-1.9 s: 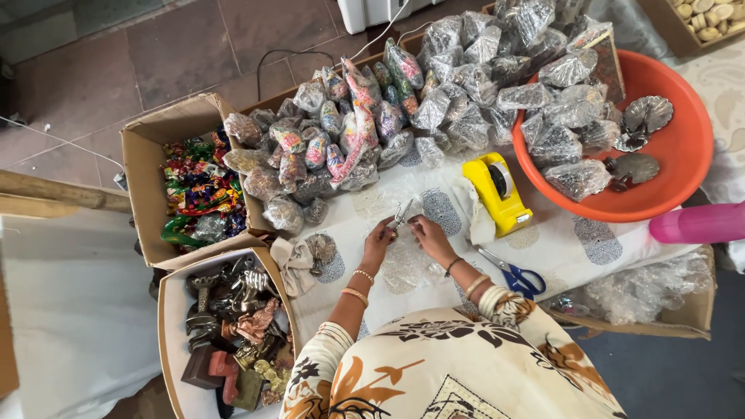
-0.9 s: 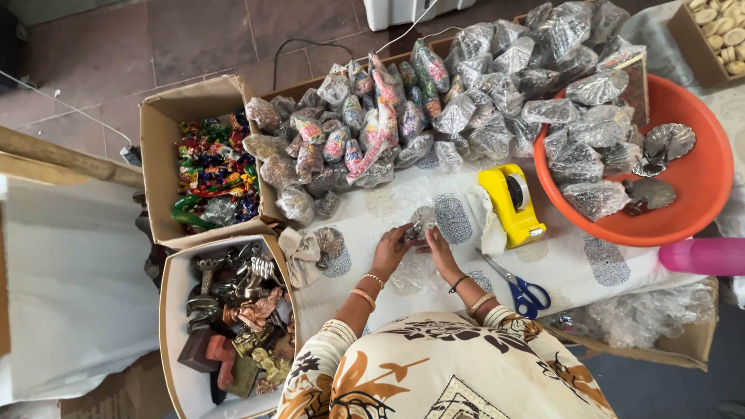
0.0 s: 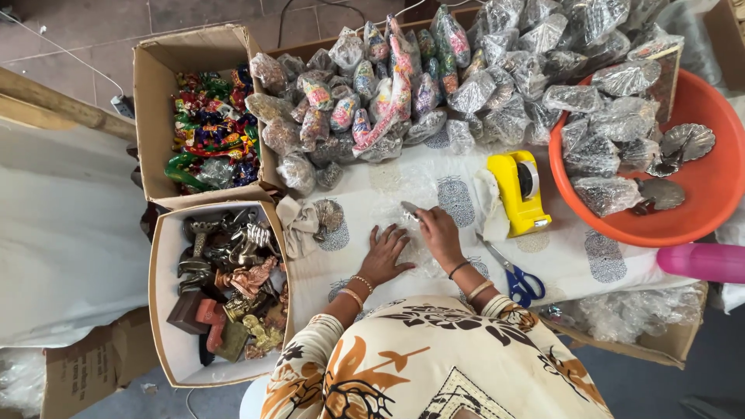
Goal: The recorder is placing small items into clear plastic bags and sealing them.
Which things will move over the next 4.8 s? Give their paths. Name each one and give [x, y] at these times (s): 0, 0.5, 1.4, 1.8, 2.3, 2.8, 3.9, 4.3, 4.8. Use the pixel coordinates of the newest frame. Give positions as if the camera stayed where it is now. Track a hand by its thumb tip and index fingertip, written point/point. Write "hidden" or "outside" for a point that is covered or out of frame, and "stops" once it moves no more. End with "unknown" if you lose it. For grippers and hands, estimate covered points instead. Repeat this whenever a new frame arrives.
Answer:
small silver leaf-shaped dish: [412, 212] [410, 220] [408, 229] [410, 224] stops
left hand: [415, 266]/[408, 237] [406, 255]/[397, 233] [386, 229]/[376, 218] [387, 198]/[385, 194] [400, 235]/[407, 229] [407, 248]/[410, 240] [413, 240]/[419, 217] [407, 240]/[420, 228] [397, 232]/[382, 206]
right hand: [421, 223]/[420, 209] [424, 241]/[424, 224] [417, 250]/[418, 242] [418, 247]/[418, 238] [419, 245]/[419, 234] [431, 211]/[439, 180] [425, 245]/[427, 238] [427, 231]/[427, 224] [415, 241]/[408, 223]

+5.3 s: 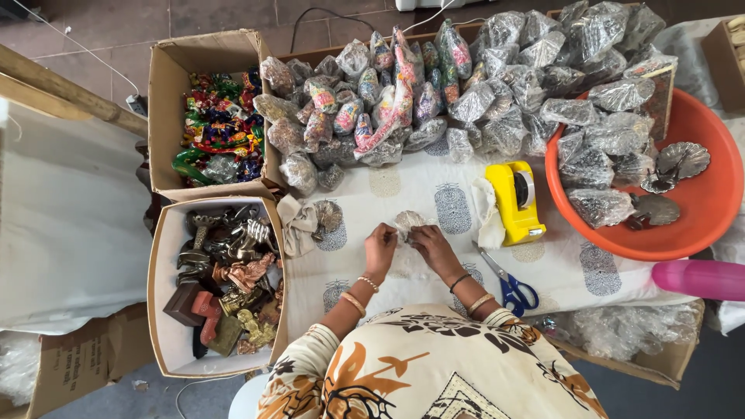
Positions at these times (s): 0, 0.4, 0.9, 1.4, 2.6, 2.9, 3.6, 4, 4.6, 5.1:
clear plastic bag: [409, 242] [411, 241] [411, 243] [418, 246] [424, 244] [425, 244] [425, 242] [427, 243] [421, 238] [427, 245]
left hand: [396, 234]/[393, 232] [412, 241]/[405, 225] [396, 236]/[395, 224] [410, 238]/[407, 230] [415, 237]/[413, 230] [418, 240]/[412, 232] [420, 243]/[416, 214] [416, 242]/[414, 215] [415, 242]/[423, 221] [414, 241]/[422, 232]
right hand: [413, 245]/[408, 236] [416, 246]/[411, 228] [415, 246]/[407, 231] [416, 245]/[420, 228] [421, 234]/[427, 226] [419, 237]/[427, 221] [417, 242]/[426, 221] [421, 236]/[424, 226] [424, 254]/[419, 238] [431, 249]/[429, 238]

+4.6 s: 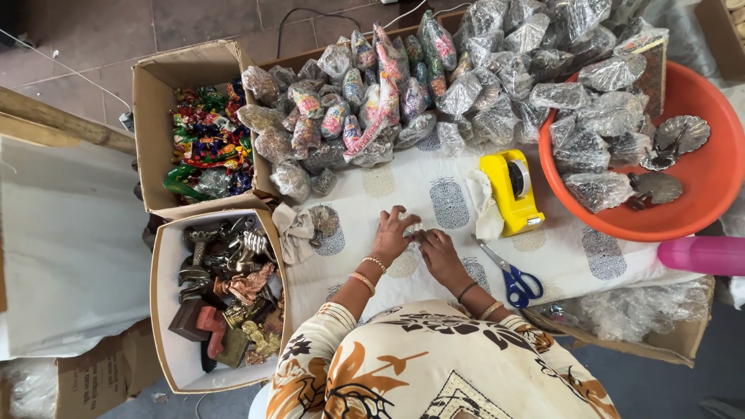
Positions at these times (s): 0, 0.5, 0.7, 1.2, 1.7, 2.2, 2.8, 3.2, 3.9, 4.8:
left hand: [412, 239]/[418, 217] [411, 237]/[418, 227] [411, 236]/[418, 227] [411, 236]/[418, 226] [411, 235]/[418, 226] [410, 234]/[417, 225] [408, 235]/[412, 223] [406, 236]/[412, 220] [409, 236]/[409, 211] [412, 230]/[402, 209]
right hand: [422, 250]/[416, 234] [429, 244]/[426, 233] [431, 259]/[442, 225] [434, 245]/[434, 229] [424, 242]/[425, 235] [426, 240]/[418, 227] [416, 233]/[415, 220] [414, 240]/[416, 225] [412, 233]/[415, 218] [411, 238]/[414, 218]

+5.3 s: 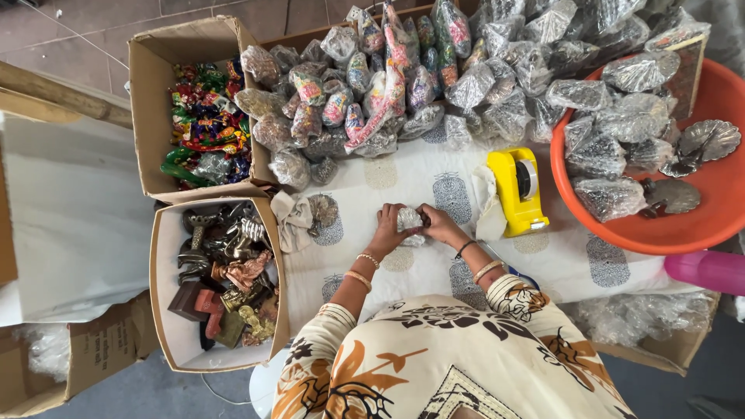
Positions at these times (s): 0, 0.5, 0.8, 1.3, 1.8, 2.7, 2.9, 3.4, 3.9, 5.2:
right hand: [415, 233]/[416, 217] [431, 231]/[429, 219] [498, 241]/[500, 236] [537, 224]/[540, 223] [540, 226]/[542, 223] [532, 234]/[534, 235] [521, 244]/[524, 245] [421, 226]/[422, 225] [413, 224]/[417, 221] [412, 222]/[422, 214]

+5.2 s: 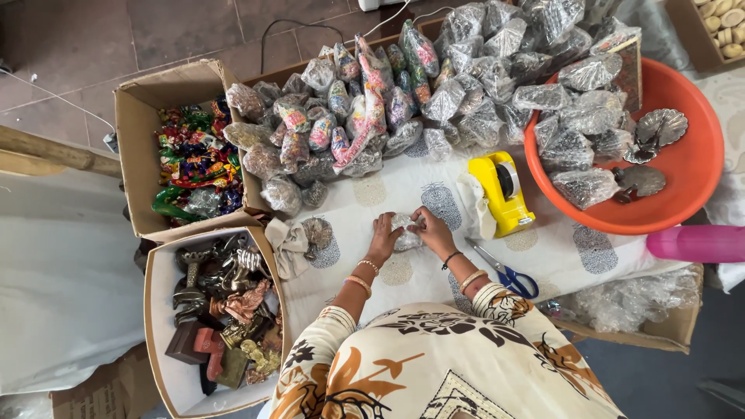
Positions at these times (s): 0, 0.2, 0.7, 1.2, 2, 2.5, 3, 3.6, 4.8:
left hand: [402, 230]/[395, 214] [402, 230]/[394, 214] [402, 233]/[393, 219] [398, 234]/[388, 228] stops
right hand: [406, 228]/[415, 220] [411, 227]/[415, 221] [476, 241]/[479, 236] [529, 214]/[528, 207] [526, 216]/[530, 213] [524, 222]/[527, 221] [524, 222]/[527, 222] [495, 248]/[498, 249] [399, 237]/[400, 225]

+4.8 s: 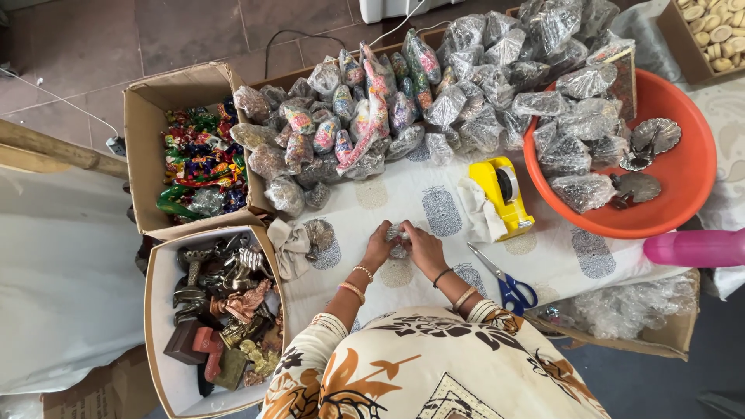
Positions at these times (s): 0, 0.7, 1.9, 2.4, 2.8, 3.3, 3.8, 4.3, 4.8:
small silver leaf-shaped dish: [398, 240] [401, 240] [467, 207] [580, 168] stops
clear plastic bag: [398, 240] [401, 240] [467, 207] [580, 168] stops
left hand: [399, 239]/[391, 232] [400, 237]/[392, 230] [394, 264]/[388, 251] [395, 280]/[390, 254] stops
right hand: [402, 239]/[403, 228] [406, 241]/[408, 226] [463, 219]/[466, 208] [574, 171]/[590, 161] [568, 169]/[587, 156] [580, 193]/[597, 186] [472, 287]/[472, 275] [479, 287]/[479, 277] [587, 224]/[606, 209]

